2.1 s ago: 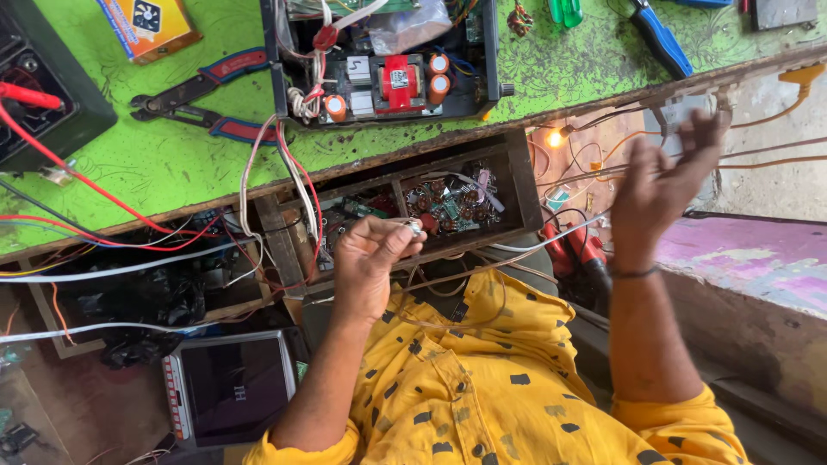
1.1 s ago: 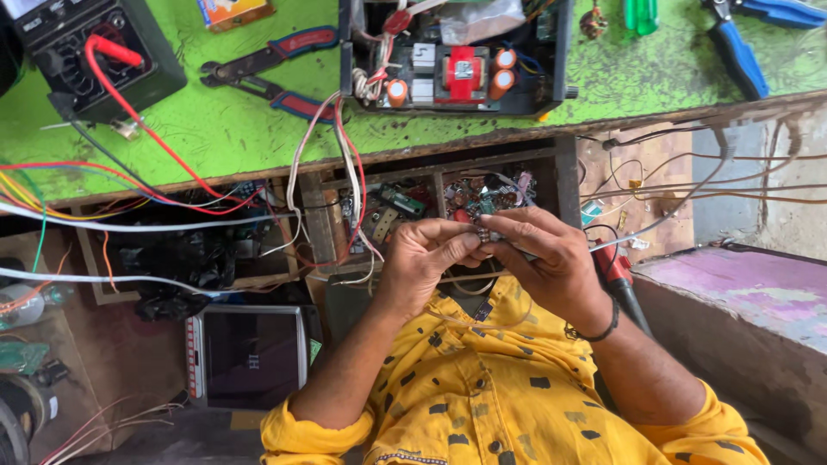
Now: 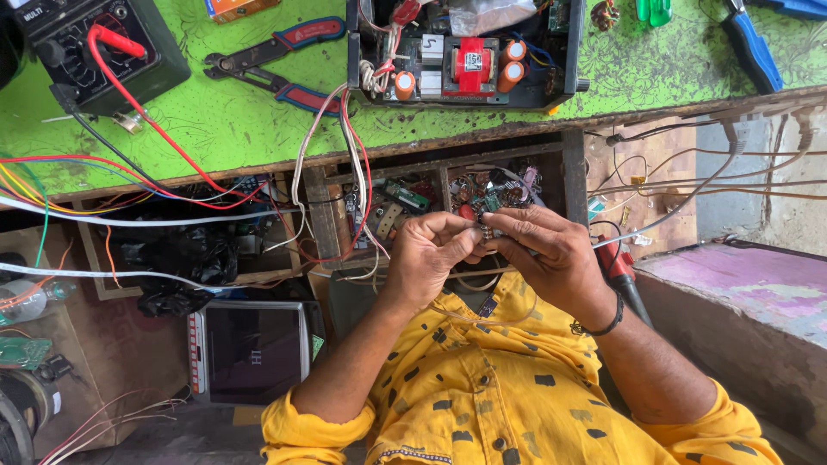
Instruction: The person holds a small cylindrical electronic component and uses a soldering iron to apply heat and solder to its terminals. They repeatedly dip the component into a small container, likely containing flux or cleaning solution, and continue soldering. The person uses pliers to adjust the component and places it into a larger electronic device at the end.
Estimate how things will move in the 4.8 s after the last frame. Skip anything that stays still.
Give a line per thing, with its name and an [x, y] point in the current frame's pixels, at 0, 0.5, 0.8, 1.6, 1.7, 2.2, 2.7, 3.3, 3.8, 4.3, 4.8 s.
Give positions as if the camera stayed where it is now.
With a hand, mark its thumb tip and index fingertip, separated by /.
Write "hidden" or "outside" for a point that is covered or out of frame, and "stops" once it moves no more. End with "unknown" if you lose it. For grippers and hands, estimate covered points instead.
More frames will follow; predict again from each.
small metal potentiometer: [485, 230] [485, 241] [501, 224] [511, 222] [511, 221] [550, 229] [679, 269] [806, 274] outside outside outside
left hand: [473, 235]/[479, 230] [472, 235]/[481, 239] [485, 219]/[495, 222] [499, 214]/[508, 218] [500, 213]/[509, 218] [555, 236]/[551, 195] [683, 264]/[658, 248] outside outside outside unknown
right hand: [495, 246]/[490, 217] [493, 256]/[488, 228] [507, 239]/[503, 209] [521, 235]/[515, 205] [522, 235]/[516, 205] [552, 255]/[553, 213] [711, 289]/[709, 264] [782, 257]/[725, 269] outside outside unknown

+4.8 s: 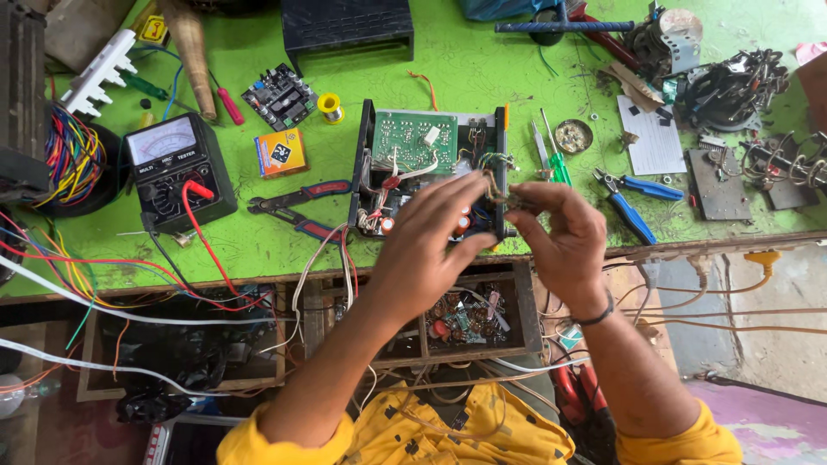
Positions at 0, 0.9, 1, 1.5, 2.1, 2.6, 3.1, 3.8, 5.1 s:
small metal potentiometer: [513, 204] [550, 204] [544, 203] [546, 171] [539, 193] stops
blue-handled soldering iron: hidden hidden outside outside [787, 187] [690, 144] [689, 217] [682, 223] [689, 229]
left hand: [483, 241]/[475, 191] [546, 207]/[539, 203] [543, 204]/[537, 203] [536, 172]/[533, 169] [526, 192]/[526, 190] [534, 194]/[532, 190] [531, 191]/[529, 187] [533, 194]/[529, 190] [539, 193]/[535, 189]
right hand: [517, 210]/[530, 187] [536, 215]/[549, 198] [534, 218]/[548, 202] outside [778, 221]/[779, 211] [688, 157]/[697, 144] [716, 250]/[711, 238] [713, 250]/[703, 241] [719, 255]/[709, 242]

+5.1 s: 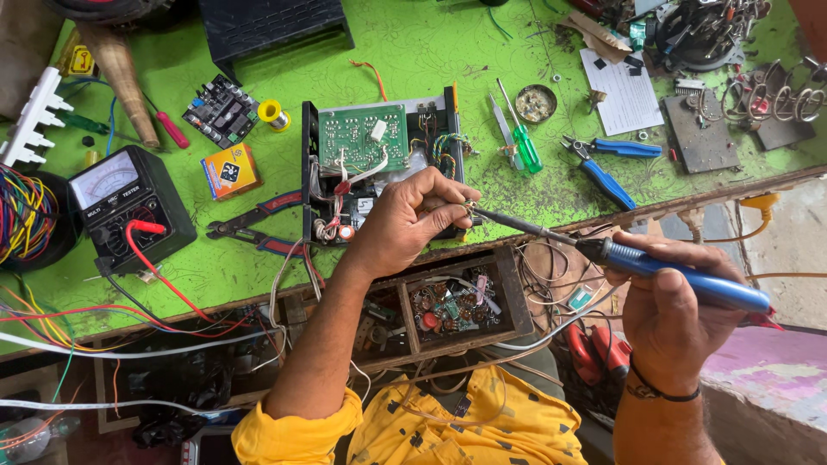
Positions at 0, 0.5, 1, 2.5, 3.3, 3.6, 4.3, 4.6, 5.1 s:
small metal potentiometer: [469, 207] [469, 205] [472, 207] [471, 218] [478, 185] [489, 187] [493, 193] [483, 187] [464, 191]
blue-handled soldering iron: [623, 257] [615, 251] [626, 253] [521, 162] [565, 130] [529, 136] [524, 151] [521, 151] [589, 129]
left hand: [463, 211]/[458, 206] [463, 211]/[457, 205] [464, 213]/[459, 205] [466, 217]/[465, 203] [474, 198]/[469, 196] [492, 199]/[484, 186] [487, 200]/[486, 195] [479, 198]/[480, 196] [462, 196]/[463, 197]
right hand: [672, 274]/[662, 254] [658, 273]/[650, 254] [670, 277]/[662, 257] [477, 216]/[483, 207] [513, 184]/[523, 167] [494, 193]/[505, 179] [495, 193]/[508, 181] [493, 191]/[500, 181] [579, 134]/[570, 125]

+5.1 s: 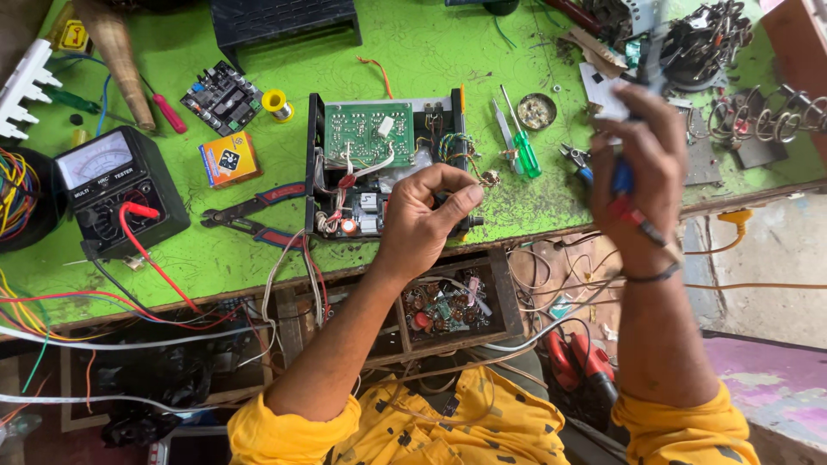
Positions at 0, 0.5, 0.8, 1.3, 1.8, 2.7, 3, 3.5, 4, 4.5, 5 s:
small metal potentiometer: [479, 187] [457, 203] [467, 201] [485, 207] [508, 200] [493, 232] [487, 235] [481, 239] [480, 242] [478, 246] [477, 251]
blue-handled soldering iron: [636, 123] outside outside outside stops
blue-handled cutting pliers: [584, 165] [584, 165] [584, 165] [584, 165] [610, 188] [500, 281] [495, 285] [491, 285] [486, 283] [498, 288] [496, 292]
left hand: [478, 192]/[477, 194] [456, 209]/[451, 209] [468, 206]/[461, 209] [479, 209]/[480, 211] [504, 207]/[506, 208] [484, 225]/[486, 226] [475, 229]/[477, 231] [469, 236]/[469, 235] [468, 238]/[470, 237] [468, 244]/[470, 245] [469, 248]/[470, 249]
right hand: [594, 138]/[586, 129] outside outside outside [604, 201]/[647, 161] [475, 313]/[489, 266] [468, 314]/[481, 264] [465, 311]/[471, 268] [464, 308]/[470, 283] [475, 315]/[476, 269] [474, 319]/[476, 283]

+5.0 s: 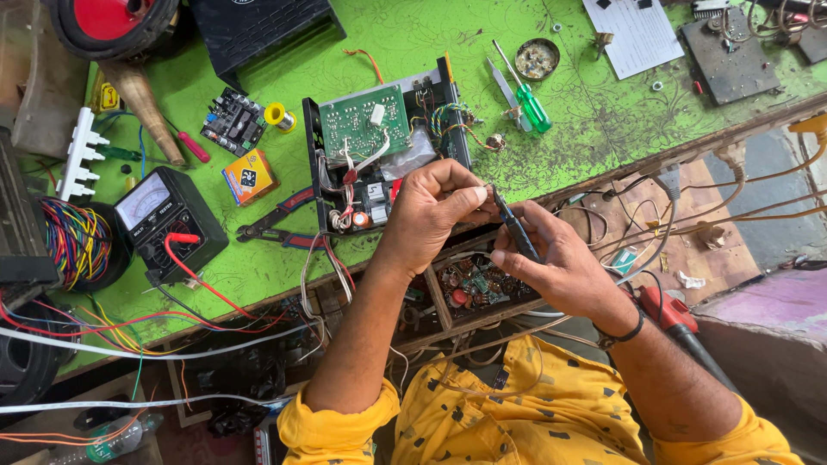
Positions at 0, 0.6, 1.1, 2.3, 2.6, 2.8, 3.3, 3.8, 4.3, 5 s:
small metal potentiometer: [488, 191] [491, 196] [488, 194] [471, 141] [476, 136] [499, 150] [483, 160] [473, 162] [467, 165] [476, 162]
blue-handled cutting pliers: [514, 229] [519, 232] [515, 226] [589, 119] stops
small round flux tin: [536, 58] [536, 58] [536, 58] [536, 58] [571, 1] [515, 142] [490, 168] [489, 168] [480, 179] [487, 175]
left hand: [480, 190]/[482, 191] [485, 199]/[487, 200] [483, 197]/[479, 198] [463, 145]/[463, 143] [471, 142]/[471, 140] [486, 156]/[484, 147] [480, 164]/[476, 163] [469, 166]/[468, 166] [467, 169]/[463, 171] [474, 165]/[468, 167]
right hand: [497, 259]/[497, 225] [509, 264]/[503, 219] [509, 258]/[503, 219] [545, 83]/[528, 10] [548, 52]/outside [521, 173]/[541, 111] [507, 189]/[507, 140] [502, 199]/[515, 133] [496, 210]/[509, 146] [498, 203]/[524, 136]

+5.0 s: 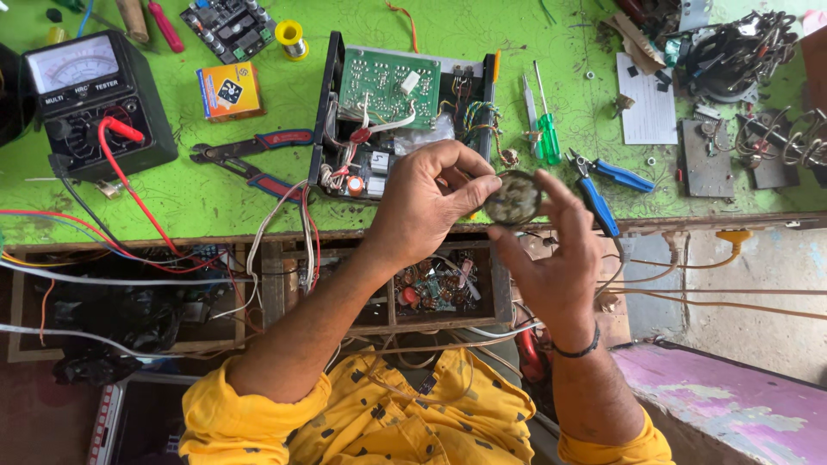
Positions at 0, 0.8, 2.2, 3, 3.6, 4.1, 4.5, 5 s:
small metal potentiometer: [498, 182] [492, 169] [485, 192] [482, 192] [484, 193] [478, 192] [472, 172] [490, 186]
small round flux tin: [513, 199] [591, 110] stops
yellow solder wire spool: [292, 39] [292, 39] [292, 39] [292, 39] [292, 39] [292, 39] [417, 107] [552, 181]
left hand: [496, 184]/[488, 183] [488, 175]/[484, 176] [472, 194]/[470, 197] [470, 191]/[470, 195] [470, 192]/[470, 193] [466, 192]/[465, 193] [459, 181]/[453, 178] [475, 186]/[476, 184]
right hand: [498, 226]/[548, 174] [533, 147]/[538, 125] [498, 197]/[501, 189] [495, 198]/[497, 189] [500, 197]/[502, 188] [386, 5]/outside outside [532, 182]/[563, 155]

